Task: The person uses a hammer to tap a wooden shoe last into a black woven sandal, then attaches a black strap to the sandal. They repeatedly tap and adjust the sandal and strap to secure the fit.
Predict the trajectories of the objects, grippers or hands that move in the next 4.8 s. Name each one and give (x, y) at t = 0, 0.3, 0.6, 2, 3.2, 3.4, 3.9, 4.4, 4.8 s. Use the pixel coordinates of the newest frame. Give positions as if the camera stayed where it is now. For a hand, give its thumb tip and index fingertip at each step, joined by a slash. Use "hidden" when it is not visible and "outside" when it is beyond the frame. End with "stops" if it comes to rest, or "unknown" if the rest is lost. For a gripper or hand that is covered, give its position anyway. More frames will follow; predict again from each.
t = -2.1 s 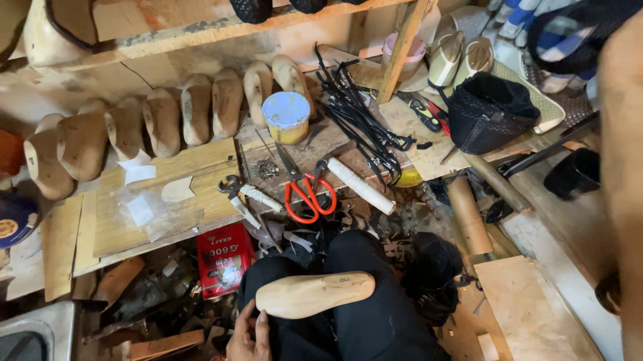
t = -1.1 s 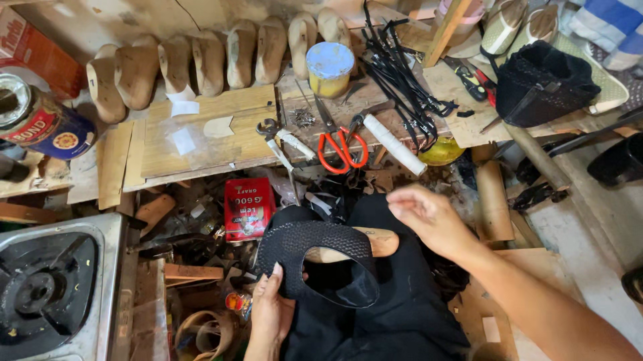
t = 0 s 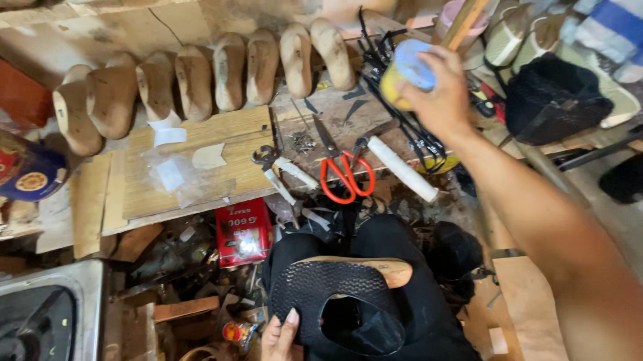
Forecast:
wooden shoe last: (357, 271) (357, 271) (357, 271) (350, 280) (349, 276) (348, 277) (350, 282) stops
black woven sandal upper: (334, 299) (340, 299) (336, 300) (328, 294) (322, 280) (320, 283) stops
yellow glue jar with blue lid: (408, 73) (464, 82) (467, 82) (467, 101) stops
left hand: (293, 303)/(302, 289) (299, 298)/(307, 284) (294, 300)/(302, 284) (284, 284)/(293, 274) (281, 273)/(283, 278) (281, 276)/(279, 280) (282, 278)/(281, 285) (284, 278)/(280, 286) (257, 264)/(251, 259)
right hand: (390, 76)/(413, 39) (437, 79)/(468, 45) (436, 84)/(467, 49) (431, 301)/(429, 291) (395, 285)/(396, 259) (393, 285)/(398, 260) (398, 288)/(412, 268) (394, 292)/(411, 255) (397, 295)/(421, 262)

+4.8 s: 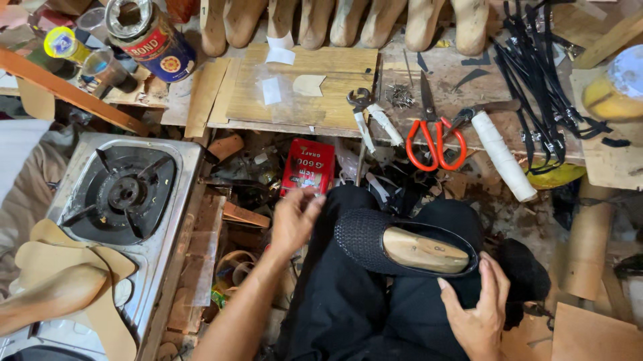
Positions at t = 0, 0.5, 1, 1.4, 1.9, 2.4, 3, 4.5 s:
small clear plastic piece: hidden hidden (265, 111) (250, 55) (278, 72) (330, 149) (395, 303) hidden
left hand: (320, 199)/(316, 193) (273, 133)/(275, 103) (273, 104)/(272, 103) (261, 58)/(253, 61) (291, 73)/(293, 70) (318, 147)/(323, 143) (392, 294)/(390, 301) (295, 118)/(280, 78)
right hand: (444, 281)/(485, 258) (452, 280)/(491, 257) (451, 275)/(476, 255) (452, 274)/(478, 254) (451, 273)/(476, 252) (464, 280)/(489, 264) (411, 299)/(408, 275) (386, 296)/(392, 289)

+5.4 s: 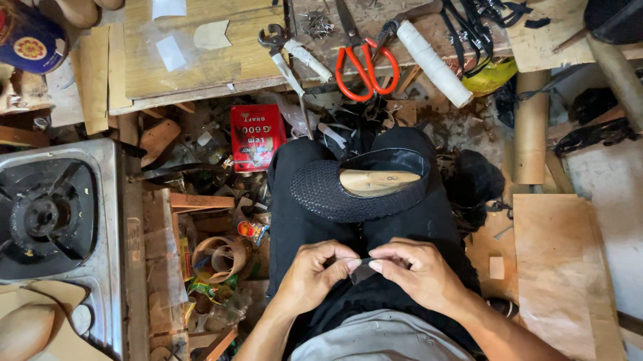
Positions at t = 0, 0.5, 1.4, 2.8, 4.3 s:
black woven sandal upper: (330, 191) (328, 189) (377, 199) (326, 195) (318, 197)
small clear plastic piece: (363, 270) (383, 244) (446, 190) hidden hidden
left hand: (356, 263)/(355, 262) (306, 187)/(284, 170) (356, 214)/(352, 213) (299, 183)/(296, 187) (290, 186)/(287, 190)
right hand: (375, 267)/(373, 259) (401, 247)/(399, 241) (463, 191)/(465, 190) (424, 180)/(432, 159) (415, 194)/(427, 180)

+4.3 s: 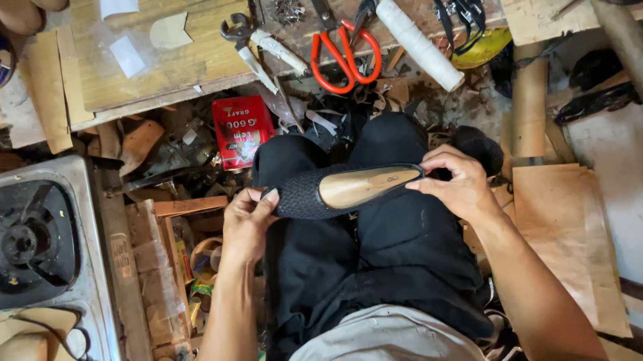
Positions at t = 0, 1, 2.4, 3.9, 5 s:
wooden shoe last: (347, 189) (376, 225) (401, 249) (385, 199) (396, 268)
black woven sandal upper: (306, 196) (311, 214) (326, 218) (345, 202) (367, 213)
left hand: (275, 187)/(273, 192) (271, 224)/(264, 230) (277, 235)/(286, 218) (312, 208)/(304, 219) (360, 235)/(360, 193)
right hand: (408, 183)/(419, 168) (440, 222)/(439, 193) (468, 263)/(466, 227) (437, 208)/(446, 205) (376, 242)/(378, 193)

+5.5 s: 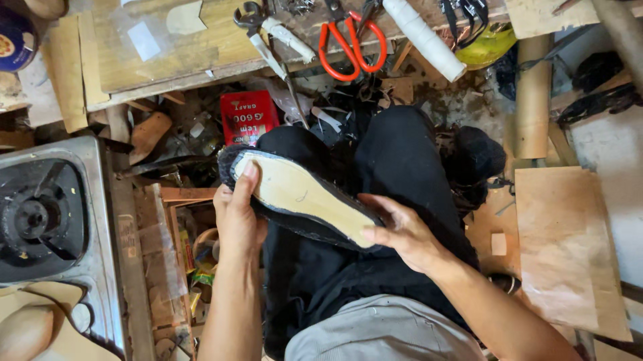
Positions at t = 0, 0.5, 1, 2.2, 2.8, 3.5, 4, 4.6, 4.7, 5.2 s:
wooden shoe last: (301, 199) (310, 206) (341, 217) (351, 210) (353, 211) (369, 218) (378, 230) (371, 232) stops
black woven sandal upper: (286, 219) (298, 226) (327, 175) (361, 184) (361, 181) (385, 193) (387, 242) (355, 194) (354, 195) (361, 194)
pincers with white-wrapped handles: (268, 34) (268, 34) (268, 34) (268, 34) (285, 16) (517, 158) (410, 201) (396, 198) (391, 200) (393, 209)
left hand: (250, 168)/(260, 165) (273, 178)/(277, 172) (324, 187)/(322, 173) (338, 171)/(336, 154) (343, 172)/(339, 152) (366, 182)/(354, 156) (379, 200)/(366, 162) (369, 213)/(362, 163) (365, 206)/(362, 165) (362, 201)/(366, 178)
right hand: (367, 235)/(361, 200) (366, 242)/(361, 226) (364, 233)/(368, 219) (263, 63)/(276, 22) (290, 6)/outside (495, 213)/(516, 87) (423, 224)/(407, 220) (393, 213)/(400, 203) (389, 213)/(396, 203) (394, 229)/(402, 225)

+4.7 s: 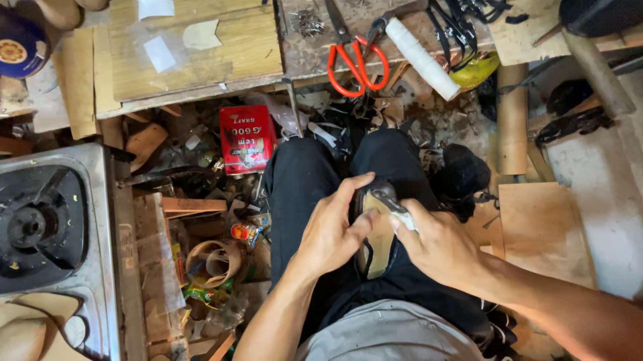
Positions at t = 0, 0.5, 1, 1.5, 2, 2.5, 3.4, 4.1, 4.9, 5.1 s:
wooden shoe last: (377, 239) (378, 240) (370, 243) (366, 229) (343, 220) (368, 199) (337, 188) (328, 191) (324, 199) (329, 208)
black woven sandal upper: (362, 204) (367, 203) (353, 202) (353, 192) (325, 233) (358, 207) (306, 160) (297, 159) (278, 169) (275, 178)
pincers with white-wrapped handles: (395, 209) (399, 217) (381, 217) (456, 252) (427, 289) (406, 267) stops
left hand: (372, 213)/(369, 175) (369, 209)/(371, 188) (349, 215)/(351, 186) (350, 216)/(343, 177) (315, 205)/(302, 169) (299, 192)/(267, 143) (297, 191)/(303, 184) (298, 188)/(297, 179) (296, 203)/(283, 182) (295, 213)/(279, 186)
right hand: (393, 221)/(399, 212) (398, 236)/(405, 233) (384, 231)/(391, 236) (390, 247)/(383, 234) (421, 271)/(415, 254) (430, 234)/(407, 211) (380, 232)/(398, 202) (371, 245)/(386, 210) (390, 236)/(393, 213) (398, 242)/(401, 219)

